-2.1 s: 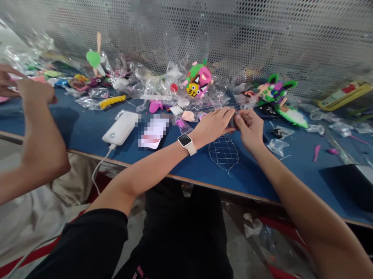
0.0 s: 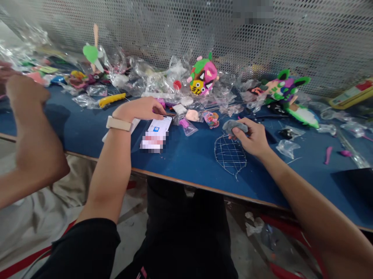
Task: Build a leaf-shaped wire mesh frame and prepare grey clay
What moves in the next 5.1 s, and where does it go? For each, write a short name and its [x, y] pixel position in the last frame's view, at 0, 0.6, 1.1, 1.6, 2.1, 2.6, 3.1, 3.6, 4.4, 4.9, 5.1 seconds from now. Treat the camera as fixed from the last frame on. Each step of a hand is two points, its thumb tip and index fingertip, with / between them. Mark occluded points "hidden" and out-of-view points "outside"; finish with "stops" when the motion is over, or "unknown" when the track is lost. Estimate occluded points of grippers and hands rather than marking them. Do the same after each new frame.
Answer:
grey clay lump: [235, 127] [236, 126] [235, 128] [242, 122] [246, 124] [249, 127] [262, 118] [246, 129] [245, 125] stops
left hand: [163, 118]/[165, 116] [161, 117]/[165, 116] [159, 119]/[165, 115] [193, 110]/[194, 112] [239, 128]/[239, 119] [235, 130]/[233, 131] [239, 130]/[246, 117] [232, 128]/[254, 110] [244, 136]/[237, 119] [237, 133]/[235, 127] [231, 129]/[234, 127]
right hand: [230, 128]/[230, 129] [233, 127]/[232, 130] [232, 128]/[231, 131] [244, 124]/[236, 124] [242, 122]/[244, 119] [238, 128]/[239, 124] [255, 114]/[253, 114] [232, 134]/[234, 115] [239, 124]/[242, 134] [245, 122]/[244, 136] [245, 122]/[244, 133]

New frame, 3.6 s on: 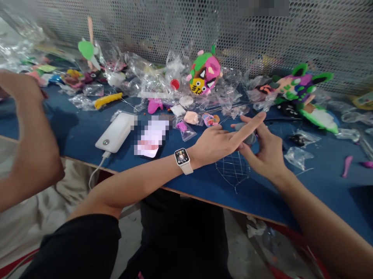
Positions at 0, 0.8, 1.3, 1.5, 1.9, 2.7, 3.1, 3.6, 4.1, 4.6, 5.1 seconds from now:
grey clay lump: [249, 138] [249, 133] [251, 132] [251, 131] [252, 132] [254, 132] [258, 130] [259, 129] [259, 131] [259, 132] [264, 132]
left hand: [233, 136]/[260, 117] [247, 145]/[240, 125] [239, 140]/[237, 133] [233, 136]/[237, 132] [231, 134]/[241, 128] [238, 136]/[234, 132] [242, 141]/[238, 131] [242, 137]/[237, 133] [236, 133]/[233, 134] [234, 140]/[238, 134] [234, 143]/[248, 127]
right hand: [232, 144]/[237, 122] [242, 132]/[245, 142] [248, 132]/[247, 145] [249, 131]/[247, 142] [237, 141]/[242, 131] [239, 135]/[244, 137] [240, 134]/[246, 137] [245, 133]/[247, 136] [241, 135]/[245, 135] [243, 134]/[247, 137] [248, 134]/[250, 136]

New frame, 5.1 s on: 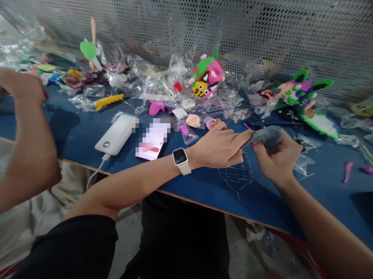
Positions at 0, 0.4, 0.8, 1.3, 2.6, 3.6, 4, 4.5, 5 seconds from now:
grey clay lump: [268, 137] [267, 137] [264, 138] [266, 135] [263, 139] [256, 143] [259, 141] [255, 141] [255, 143]
left hand: [237, 147]/[251, 132] [242, 143]/[246, 135] [237, 138]/[239, 138] [242, 143]/[245, 134] [245, 144]/[239, 143] [251, 150]/[249, 137] [247, 144]/[245, 140] [249, 149]/[242, 138] [240, 141]/[240, 140]
right hand: [251, 139]/[253, 141] [248, 142]/[253, 142] [243, 142]/[252, 142] [241, 141]/[252, 136] [243, 143]/[251, 142] [244, 150]/[245, 144] [254, 142]/[252, 137] [253, 144]/[254, 137] [245, 143]/[250, 140]

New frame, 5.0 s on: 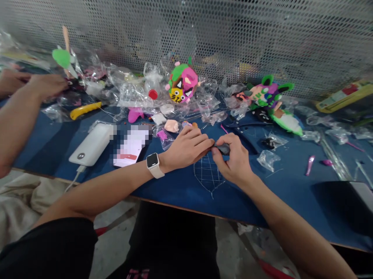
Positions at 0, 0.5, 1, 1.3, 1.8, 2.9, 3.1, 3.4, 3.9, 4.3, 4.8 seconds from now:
grey clay lump: [222, 148] [222, 147] [215, 154] [216, 152] [218, 143] [215, 144] [216, 144] [217, 143] [217, 143] [217, 141] [216, 139]
left hand: [210, 147]/[211, 145] [215, 157]/[224, 138] [219, 160]/[213, 146] [219, 160]/[211, 148] [216, 150]/[211, 144] [214, 147]/[219, 139] [212, 145]/[218, 139] [211, 143]/[215, 142] [213, 145]/[211, 145] [216, 149]/[209, 148] [212, 144]/[210, 145]
right hand: [214, 149]/[216, 147] [225, 146]/[225, 143] [202, 165]/[213, 146] [208, 162]/[212, 147] [219, 147]/[214, 140] [212, 148]/[214, 138] [211, 148]/[214, 140] [211, 147]/[216, 145] [214, 146]/[216, 152] [221, 144]/[217, 147] [219, 143]/[215, 136]

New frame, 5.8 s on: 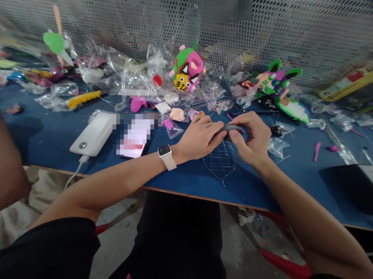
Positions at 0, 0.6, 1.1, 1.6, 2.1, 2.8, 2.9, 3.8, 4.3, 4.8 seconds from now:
right hand: [230, 129]/[229, 128] [227, 126]/[230, 129] [231, 128]/[231, 128] [229, 127]/[231, 129] [231, 127]/[231, 132] [231, 130]/[234, 136] [231, 130]/[234, 136] [231, 128]/[230, 128] stops

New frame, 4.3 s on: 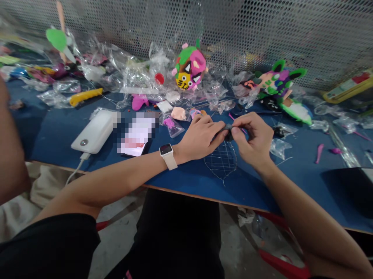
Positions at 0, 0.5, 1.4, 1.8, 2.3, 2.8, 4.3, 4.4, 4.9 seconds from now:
grey clay lump: [229, 129] [229, 128] [229, 129] [232, 125] [230, 132] [242, 130] [237, 135] stops
left hand: [227, 131]/[221, 133] [226, 130]/[220, 133] [226, 129]/[220, 133] [228, 124]/[226, 121] [227, 137]/[228, 110] [139, 115]/[146, 103] [124, 118]/[133, 118] [119, 121]/[131, 128] [121, 125]/[136, 125]
right hand: [233, 128]/[233, 130] [231, 126]/[232, 128] [234, 124]/[232, 125] [229, 126]/[228, 123] [214, 142]/[221, 117] [226, 132]/[228, 115] [221, 135]/[224, 123] stops

